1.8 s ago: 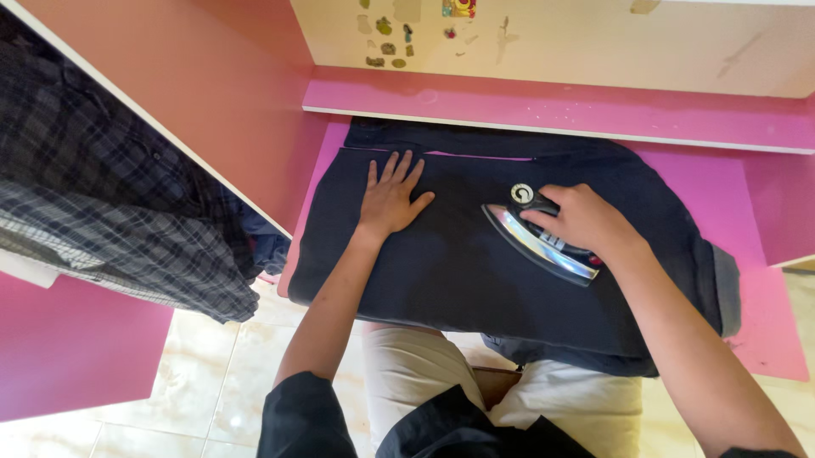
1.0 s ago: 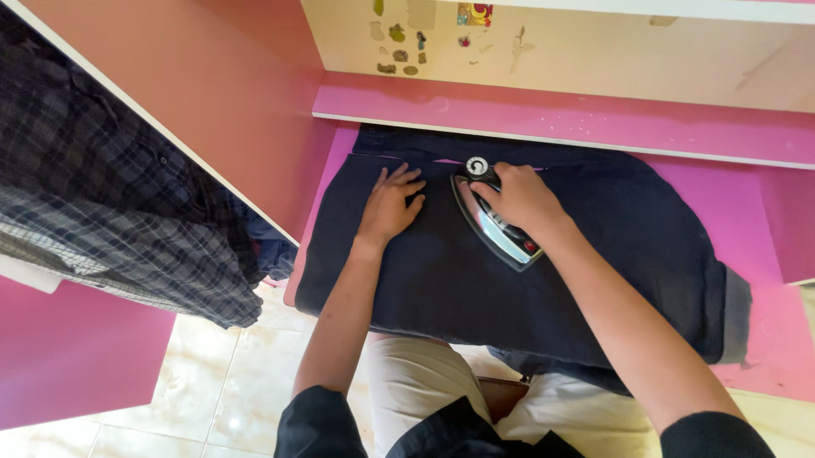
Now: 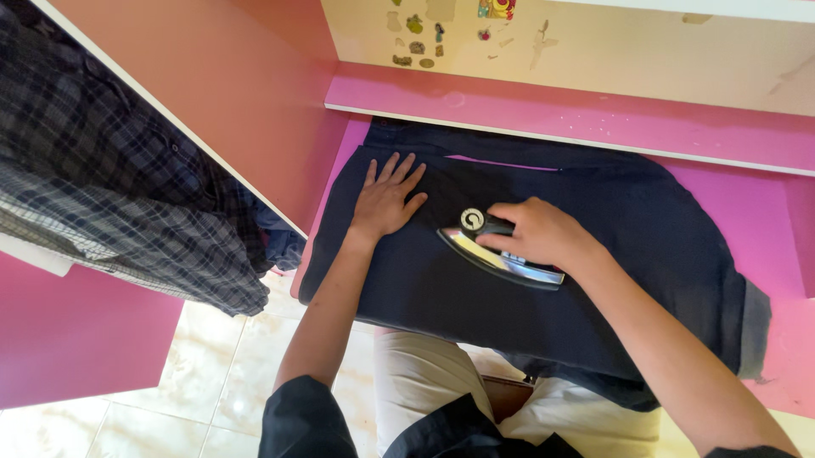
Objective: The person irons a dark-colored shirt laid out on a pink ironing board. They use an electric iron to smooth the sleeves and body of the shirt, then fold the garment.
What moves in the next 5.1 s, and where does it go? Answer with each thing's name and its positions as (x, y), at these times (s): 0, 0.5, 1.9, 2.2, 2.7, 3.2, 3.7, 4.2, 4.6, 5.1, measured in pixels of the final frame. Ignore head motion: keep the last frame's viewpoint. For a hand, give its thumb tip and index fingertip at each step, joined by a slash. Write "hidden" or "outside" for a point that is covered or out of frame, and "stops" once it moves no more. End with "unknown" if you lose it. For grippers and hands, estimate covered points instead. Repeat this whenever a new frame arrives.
chrome and black electric iron: (500, 251) (509, 224) (486, 246) (480, 221) (471, 255) (498, 214) (462, 257) (462, 263) (451, 232) (456, 259)
left hand: (425, 197)/(421, 166) (426, 197)/(420, 165) (410, 187)/(412, 163) (397, 183)/(404, 168) (391, 181)/(392, 171) (398, 185)/(391, 171) (390, 239)/(370, 206) (379, 235)/(371, 208) (399, 248)/(367, 206) (400, 261)/(362, 206)
right hand: (480, 242)/(489, 227) (484, 191)/(498, 186) (467, 243)/(472, 223) (456, 195)/(478, 187) (451, 256)/(455, 234) (474, 188)/(494, 181) (436, 239)/(453, 222) (438, 253)/(451, 233) (424, 206)/(445, 195) (432, 249)/(444, 231)

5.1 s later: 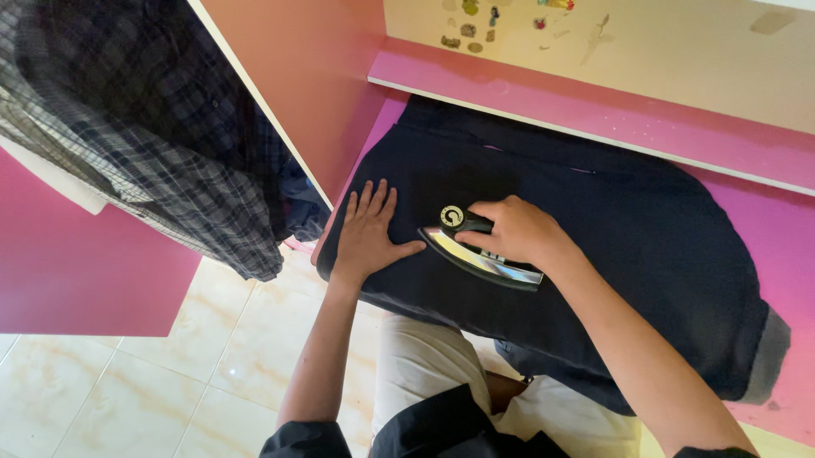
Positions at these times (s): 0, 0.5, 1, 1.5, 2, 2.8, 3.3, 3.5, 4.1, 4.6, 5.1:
chrome and black electric iron: (481, 252) (479, 214) (474, 221) (506, 204) (513, 211) (456, 181) (445, 184) (445, 189) (424, 172) (424, 171) (454, 204)
left hand: (422, 248)/(389, 189) (422, 249)/(387, 187) (420, 247)/(384, 187) (422, 247)/(383, 185) (459, 231)/(416, 175) (456, 232)/(403, 173) (449, 240)/(396, 177) (425, 228)/(375, 172) stops
right hand: (459, 240)/(472, 223) (455, 182)/(480, 182) (451, 193)/(471, 186) (482, 174)/(499, 163) (491, 180)/(512, 166) (433, 154)/(454, 140) (424, 152)/(432, 130) (424, 157)/(436, 135) (403, 141)/(417, 124) (401, 140)/(415, 124) (436, 186)/(439, 157)

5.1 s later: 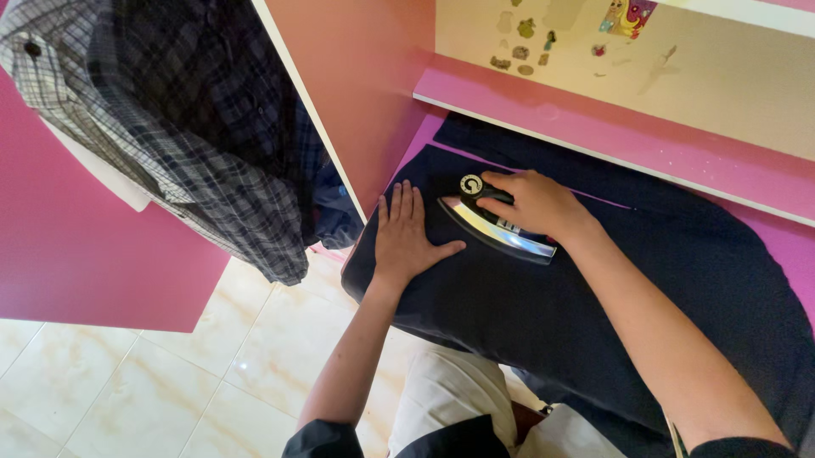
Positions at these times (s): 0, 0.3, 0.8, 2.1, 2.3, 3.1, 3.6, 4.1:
chrome and black electric iron: (497, 225) (475, 206) (482, 211) (513, 232) (510, 253) (459, 222) (453, 208) (510, 209)
left hand: (464, 248)/(411, 187) (463, 249)/(411, 188) (463, 249)/(410, 188) (440, 256)/(406, 210) (442, 256)/(406, 211) (432, 260)/(393, 222) stops
right hand: (481, 205)/(484, 176) (457, 179)/(463, 154) (464, 186)/(468, 161) (494, 212)/(499, 183) (490, 238)/(489, 209) (436, 196)/(443, 171) (431, 178)/(438, 155) (487, 172)/(503, 153)

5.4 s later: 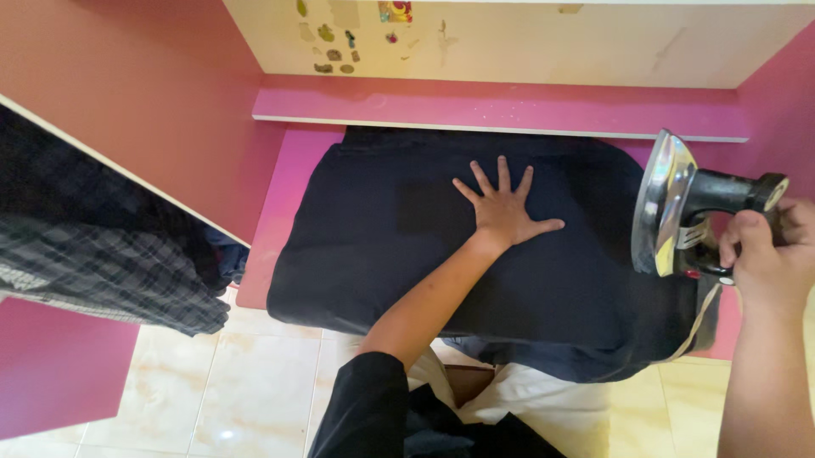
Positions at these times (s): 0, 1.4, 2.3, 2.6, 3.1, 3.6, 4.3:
chrome and black electric iron: (694, 206) (392, 261) (347, 242) (338, 229) (351, 228) (340, 228) (339, 226)
dark navy shirt: (497, 248) (449, 240) stops
left hand: (559, 228)/(527, 169) (328, 276)/(285, 233) (308, 261)/(266, 243) (307, 264)/(265, 244) (315, 264)/(265, 243) (314, 266)/(263, 244) (321, 270)/(261, 245)
right hand: (744, 216)/(754, 224) (379, 265)/(381, 242) (318, 235)/(333, 215) (305, 219)/(322, 199) (321, 220)/(336, 200) (312, 221)/(326, 201) (312, 220)/(325, 201)

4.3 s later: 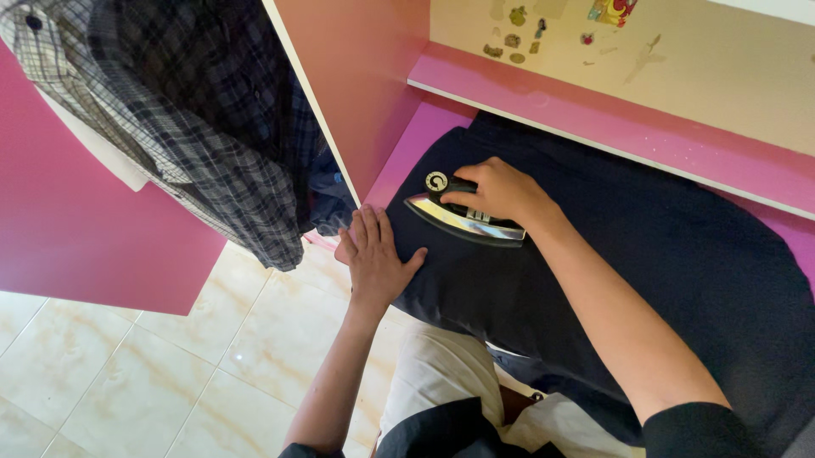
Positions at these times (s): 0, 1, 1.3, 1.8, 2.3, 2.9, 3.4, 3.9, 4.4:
chrome and black electric iron: (465, 215) (475, 201) (483, 184) (497, 186) (496, 181) (487, 183) (535, 243) (532, 242) (599, 257)
left hand: (425, 251)/(375, 207) (421, 257)/(408, 214) (421, 256)/(409, 214) (421, 256)/(407, 215) (460, 194)/(425, 147) (459, 214)/(415, 154) (446, 198)/(418, 156) stops
right hand: (443, 200)/(457, 185) (454, 183)/(469, 168) (460, 158)/(480, 148) (475, 159)/(497, 151) (476, 155)/(497, 144) (466, 152)/(489, 148) (518, 231)/(531, 214) (513, 222)/(529, 210) (586, 232)/(607, 222)

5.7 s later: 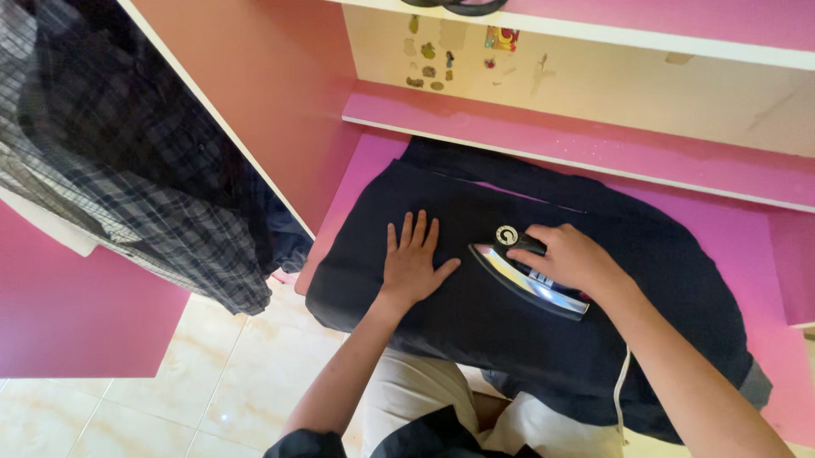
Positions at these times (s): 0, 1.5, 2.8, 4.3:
chrome and black electric iron: (530, 276) (407, 202) (460, 218) (491, 219)
left hand: (457, 262)/(433, 219) (404, 235)/(361, 197) (399, 223)/(380, 185) (419, 207)/(400, 172)
right hand: (507, 256)/(526, 246) (377, 173)/(405, 169) (437, 188)/(467, 184) (471, 190)/(501, 188)

